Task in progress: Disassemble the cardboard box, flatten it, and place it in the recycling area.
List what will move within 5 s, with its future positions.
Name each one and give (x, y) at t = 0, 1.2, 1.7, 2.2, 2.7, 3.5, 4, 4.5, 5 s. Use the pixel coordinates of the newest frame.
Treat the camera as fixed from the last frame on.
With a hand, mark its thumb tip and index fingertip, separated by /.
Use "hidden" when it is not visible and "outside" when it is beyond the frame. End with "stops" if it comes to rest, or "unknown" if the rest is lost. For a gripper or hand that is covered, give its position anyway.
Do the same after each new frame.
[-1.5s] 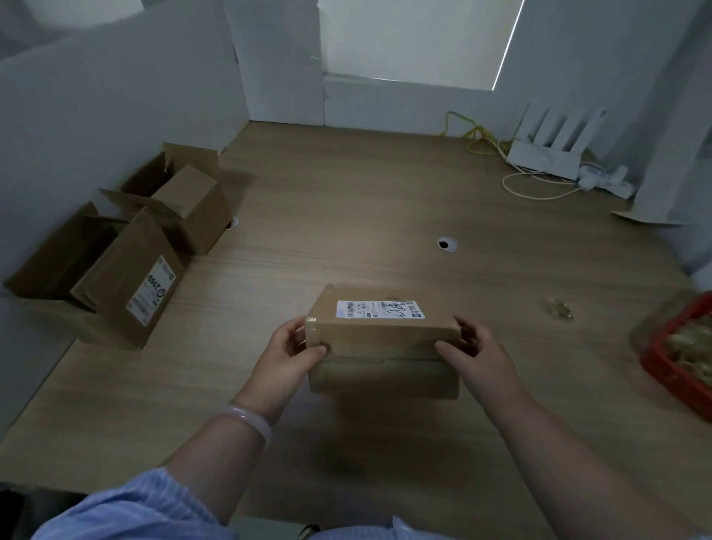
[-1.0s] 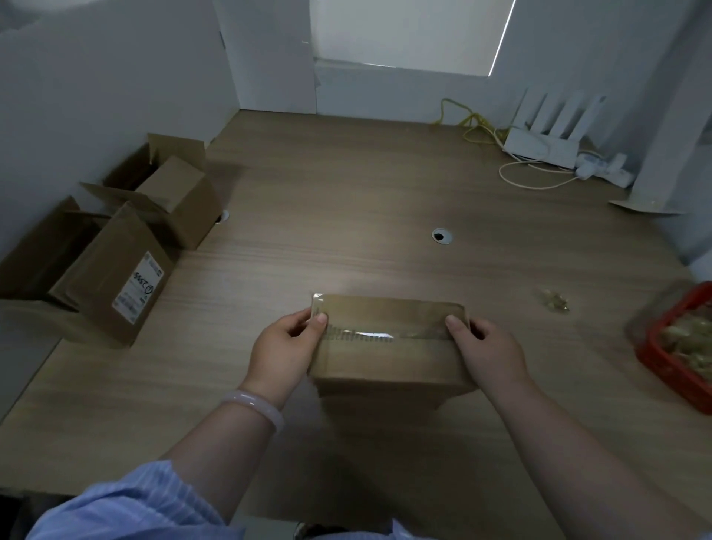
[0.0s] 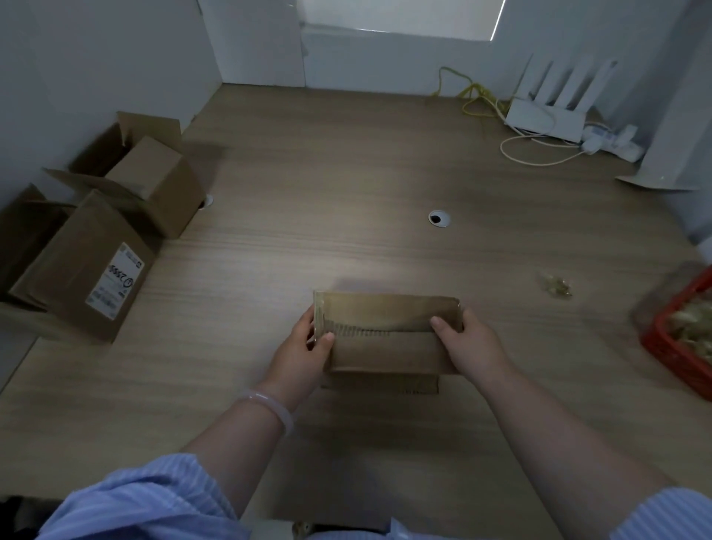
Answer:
brown cardboard box with shipping label: (387, 342) (384, 372) stops
strip of clear packing tape: (385, 332) (373, 353) (354, 351) (346, 352) (342, 355) (346, 352) (348, 351) (342, 345) (339, 342)
left hand: (329, 335)/(321, 304) (332, 345)/(325, 327) (315, 388)/(317, 371) (318, 386)/(322, 385) (300, 371)/(302, 382) (305, 337)/(312, 343) (318, 363)/(321, 356) (295, 333)/(297, 338) (309, 343)/(310, 342)
right hand: (434, 316)/(443, 314) (411, 344)/(406, 311) (368, 369)/(368, 331) stops

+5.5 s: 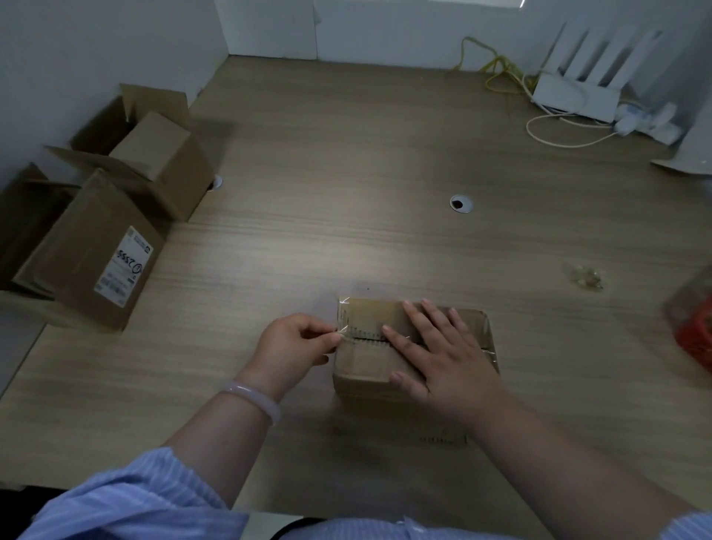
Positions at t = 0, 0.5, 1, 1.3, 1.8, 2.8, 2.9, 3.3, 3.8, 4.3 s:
strip of clear packing tape: (360, 336) (360, 328) (348, 323) (353, 321) (369, 350) (431, 334) (438, 338) (467, 336) (445, 350) (448, 352)
left hand: (338, 338)/(334, 334) (348, 310)/(344, 306) (328, 301)/(331, 304) (342, 298)/(345, 297) (350, 352)/(348, 343) (397, 352)/(392, 296) (394, 351)/(385, 298) (404, 355)/(387, 322) (399, 355)/(396, 319) (400, 357)/(397, 319)
right hand: (392, 367)/(388, 328) (390, 372)/(385, 329) (390, 372)/(386, 328) (390, 372)/(385, 328) (397, 366)/(393, 323) (435, 324)/(435, 318) (451, 317)/(457, 315) (462, 319)/(483, 307) (449, 348)/(443, 331) (450, 354)/(456, 346)

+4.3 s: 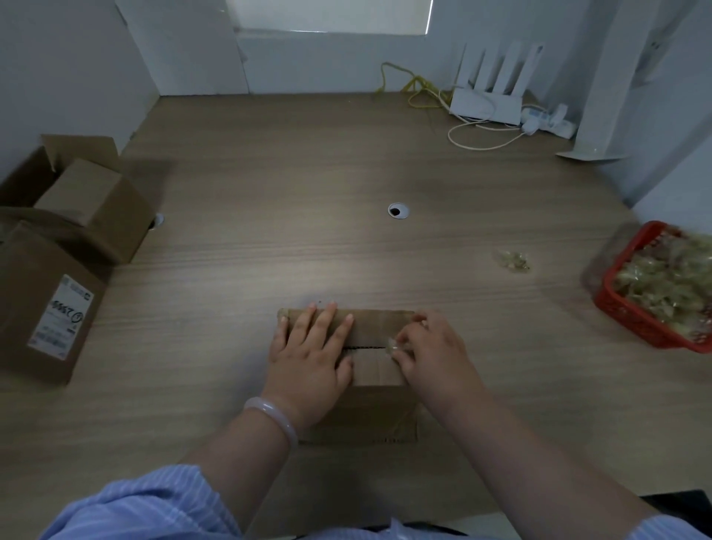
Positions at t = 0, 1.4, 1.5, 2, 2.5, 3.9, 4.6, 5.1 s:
strip of clear packing tape: (394, 346) (428, 350) (427, 351) (429, 379) (428, 380) (431, 367) (440, 375) (447, 355)
left hand: (348, 359)/(343, 323) (346, 362)/(342, 326) (344, 366)/(342, 329) (341, 381)/(345, 339) (356, 376)/(351, 335) (362, 370)/(350, 330) (366, 367)/(352, 322) (368, 364)/(355, 315)
right hand: (393, 347)/(399, 338) (446, 339)/(440, 312) (439, 326)/(429, 309) (416, 326)/(411, 331) (420, 333)/(416, 334) (432, 342)/(430, 347) (448, 363)/(448, 362) (450, 338)/(464, 333)

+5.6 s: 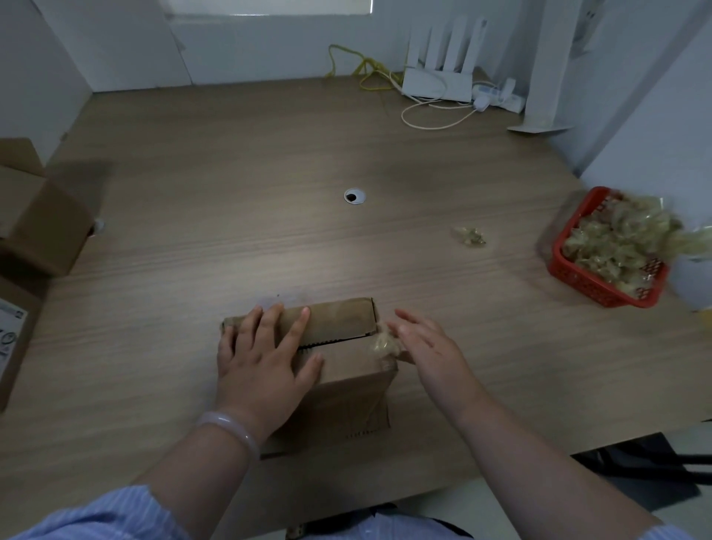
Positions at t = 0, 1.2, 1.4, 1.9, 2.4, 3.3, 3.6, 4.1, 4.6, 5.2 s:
strip of clear packing tape: (386, 343) (388, 355) (406, 344) (387, 345) (392, 351) (400, 361) (439, 343) (486, 335) (584, 279) (618, 259)
left hand: (317, 353)/(305, 306) (321, 360)/(305, 305) (321, 359)/(304, 300) (321, 359)/(304, 303) (320, 360)/(304, 304) (326, 360)/(308, 304) (379, 363)/(360, 305) (432, 343)/(400, 288) (432, 340)/(398, 291) (417, 341)/(381, 306)
right hand: (394, 326)/(381, 319) (382, 360)/(387, 348) (398, 345)/(407, 351) (391, 337)/(391, 328) (388, 352)/(396, 341) (395, 369)/(401, 351) (442, 349)/(443, 341) (488, 339)/(478, 333) (589, 282)/(584, 267) (631, 259)/(629, 249)

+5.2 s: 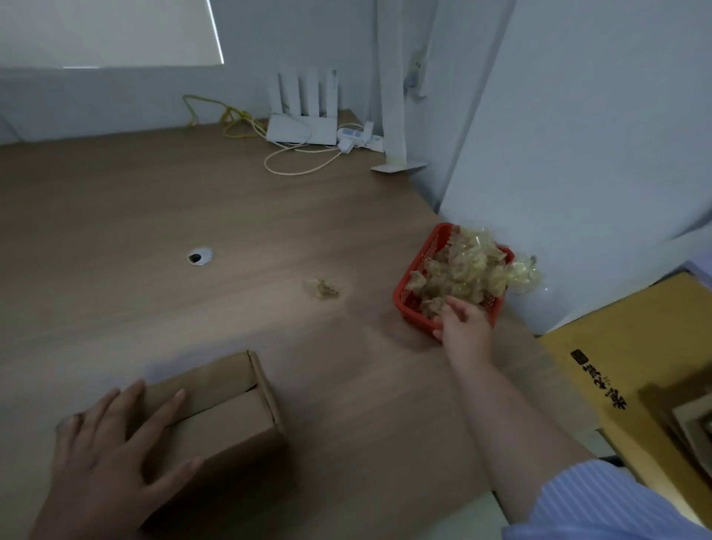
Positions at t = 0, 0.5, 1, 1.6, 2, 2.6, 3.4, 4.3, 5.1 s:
brown cardboard box with shipping label: (184, 440) (212, 441) (210, 441) (218, 431) (211, 419) (209, 416) (218, 407) (235, 458) (233, 458)
left hand: (197, 451)/(178, 402) (141, 461)/(100, 405) (18, 485)/(46, 490) (103, 505)/(88, 428) (139, 452)/(26, 389) (108, 450)/(36, 396) outside/(117, 485) (189, 475)/(167, 431) (195, 461)/(184, 421)
right hand: (447, 305)/(445, 294) (235, 405)/(240, 367) (246, 378)/(241, 399) (220, 422)/(212, 380) (190, 422)/(225, 327) (202, 395)/(228, 328) (269, 420)/(286, 382) (223, 451)/(228, 396) (216, 448)/(218, 399)

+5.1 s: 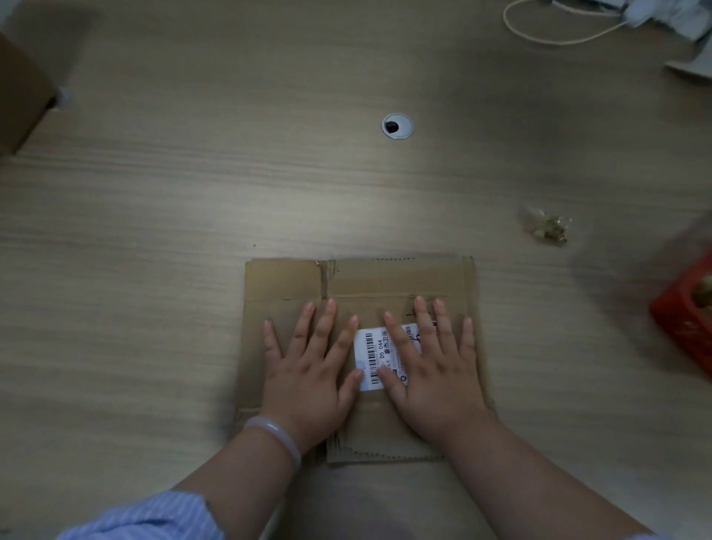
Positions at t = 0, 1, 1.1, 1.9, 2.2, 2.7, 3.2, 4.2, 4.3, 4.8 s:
brown cardboard box with shipping label: (360, 360) (367, 372) (370, 380) outside hidden hidden outside outside stops
left hand: (357, 369)/(350, 320) (287, 396)/(238, 369) (290, 402)/(244, 379) outside unknown
right hand: (381, 366)/(391, 313) (456, 382)/(489, 361) (455, 390)/(484, 378) outside unknown

